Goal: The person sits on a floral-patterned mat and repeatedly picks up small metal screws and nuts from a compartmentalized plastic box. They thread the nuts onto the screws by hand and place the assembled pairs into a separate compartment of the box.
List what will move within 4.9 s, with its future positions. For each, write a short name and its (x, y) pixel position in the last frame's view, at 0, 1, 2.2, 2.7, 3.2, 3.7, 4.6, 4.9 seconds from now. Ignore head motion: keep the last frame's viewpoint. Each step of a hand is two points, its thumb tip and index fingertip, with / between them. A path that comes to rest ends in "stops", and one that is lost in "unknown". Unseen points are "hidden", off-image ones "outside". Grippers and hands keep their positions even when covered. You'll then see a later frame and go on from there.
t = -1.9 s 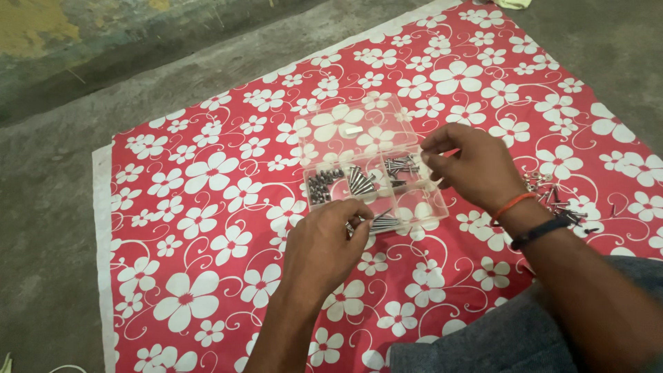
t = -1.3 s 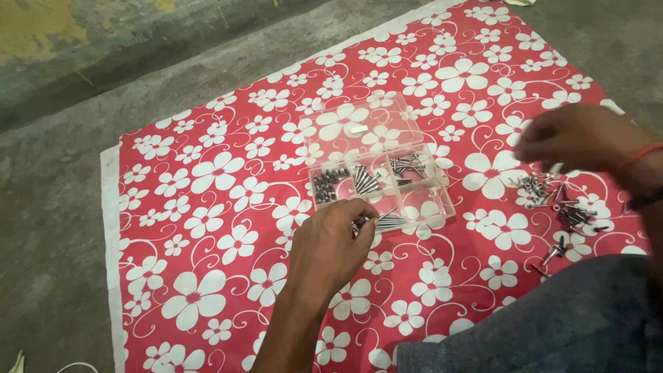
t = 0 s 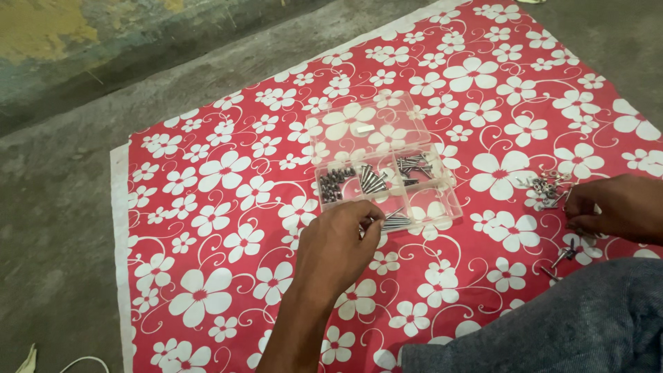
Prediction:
small metal screw: hidden (454, 214) (396, 238) (395, 235) (396, 235) (396, 234) (401, 225) (401, 229)
left hand: (379, 222)/(376, 218) (400, 222)/(398, 211) (394, 245)/(384, 235) (389, 244)/(385, 236) (388, 244)/(385, 233) (391, 245)/(385, 233) (390, 234)/(384, 227) (390, 235)/(383, 228)
right hand: (571, 226)/(577, 219) (464, 223)/(472, 220) (404, 240)/(400, 233) (403, 239)/(403, 232) (407, 238)/(402, 231) (405, 238)/(402, 232) (404, 229)/(404, 221) (405, 232)/(403, 224)

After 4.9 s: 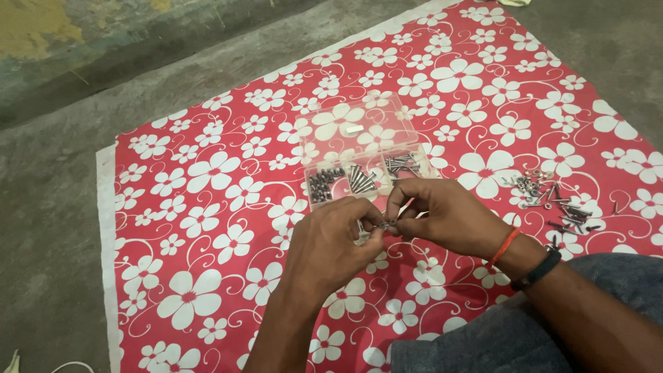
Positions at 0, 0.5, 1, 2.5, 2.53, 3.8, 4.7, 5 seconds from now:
small metal screw: (391, 225) (391, 225) (391, 225) (400, 195) (403, 188) hidden hidden hidden
left hand: (379, 231)/(373, 224) (383, 235)/(376, 224) (382, 232)/(379, 222) (358, 207)/(360, 213) (356, 209)/(357, 212) (345, 211)/(345, 211) stops
right hand: (395, 229)/(393, 221) (393, 231)/(390, 223) (397, 230)/(393, 224) (408, 195)/(410, 192) (413, 188)/(413, 185) (540, 151)/(541, 149) (584, 214)/(583, 210) (579, 218)/(584, 214)

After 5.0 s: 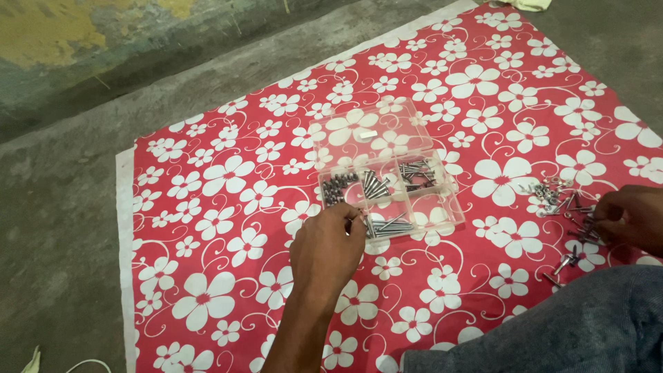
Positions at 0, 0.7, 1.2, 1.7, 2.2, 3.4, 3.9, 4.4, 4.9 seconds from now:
small metal screw: hidden hidden hidden (395, 217) (401, 234) stops
left hand: (357, 220)/(357, 221) (356, 219)/(355, 220) (370, 216)/(371, 212) (392, 224)/(388, 212) (402, 248)/(401, 230) (401, 251)/(397, 236) stops
right hand: (595, 227)/(601, 223) (594, 228)/(602, 224) (525, 192)/(516, 185) (405, 225)/(395, 222) (402, 241)/(396, 239) (399, 238)/(392, 234) stops

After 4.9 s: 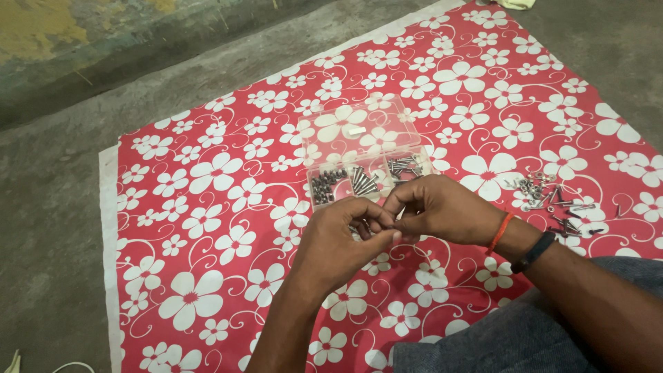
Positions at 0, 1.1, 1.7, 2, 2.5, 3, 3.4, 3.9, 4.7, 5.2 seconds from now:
small metal screw: (395, 226) (391, 226) (394, 230) (391, 226) (424, 164) hidden hidden hidden hidden hidden
left hand: (396, 239)/(387, 228) (383, 233)/(381, 221) (390, 239)/(392, 222) (387, 235)/(389, 220) (352, 205)/(352, 196) (351, 204)/(351, 196) (351, 202)/(350, 194) (351, 202)/(350, 194) (350, 203)/(351, 196) (356, 204)/(357, 195)
right hand: (391, 229)/(385, 226) (398, 227)/(394, 219) (395, 231)/(388, 223) (394, 231)/(389, 222) (438, 167)/(433, 161) (455, 144)/(452, 138) (571, 153)/(572, 152) (578, 214)/(578, 212) (562, 239)/(562, 234) (553, 211)/(558, 203)

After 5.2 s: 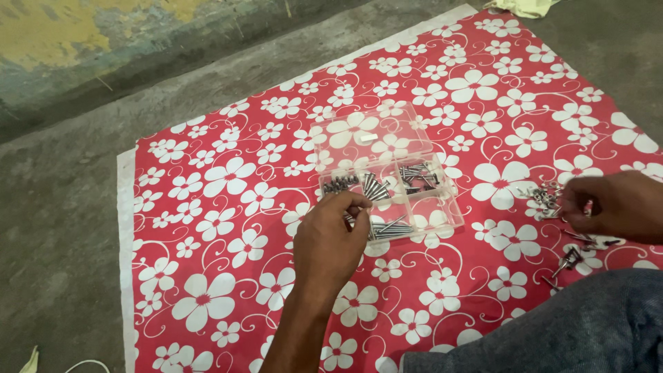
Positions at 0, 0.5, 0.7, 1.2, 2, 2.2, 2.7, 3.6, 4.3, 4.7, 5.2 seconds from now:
left hand: (365, 214)/(366, 204) (399, 227)/(401, 216) (396, 227)/(398, 215) (398, 231)/(391, 222) (395, 237)/(390, 228) (396, 238)/(391, 228) (402, 237)/(393, 225) (402, 242)/(396, 229) (399, 240)/(394, 227) (401, 241)/(395, 230) (404, 243)/(395, 231)
right hand: (566, 223)/(571, 215) (413, 226)/(409, 222) (407, 225)/(405, 221) (405, 228)/(402, 222) (423, 273)/(411, 262) (415, 248)/(400, 236) (402, 238)/(399, 234) stops

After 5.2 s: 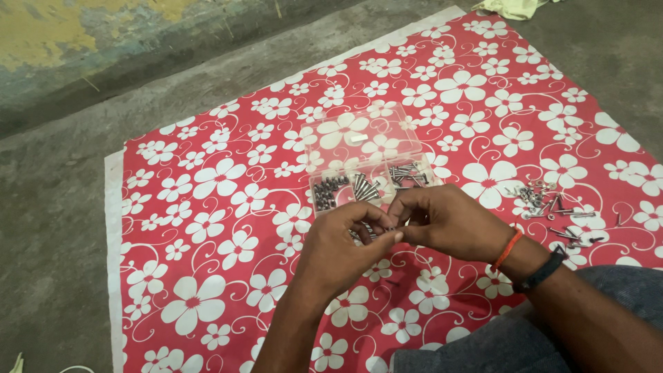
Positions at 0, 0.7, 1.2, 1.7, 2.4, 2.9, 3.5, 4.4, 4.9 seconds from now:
small metal screw: (397, 229) (388, 228) (430, 177) hidden hidden hidden hidden hidden hidden
short dark screw: (392, 283) (392, 283) (392, 283) (394, 281) (374, 244) (377, 239) stops
left hand: (397, 238)/(388, 226) (381, 240)/(377, 225) (366, 260)/(364, 254) (367, 262)/(364, 255) (370, 253)/(373, 247) (376, 248)/(372, 239) (375, 245)/(370, 240) (375, 246)/(369, 238) (377, 244)/(369, 231)
right hand: (394, 236)/(393, 229) (400, 231)/(400, 225) (430, 186)/(438, 178) (403, 292)/(408, 276) (383, 253)/(379, 242) (385, 243)/(381, 235) (383, 242)/(380, 234) (383, 243)/(380, 235) (388, 235)/(382, 226)

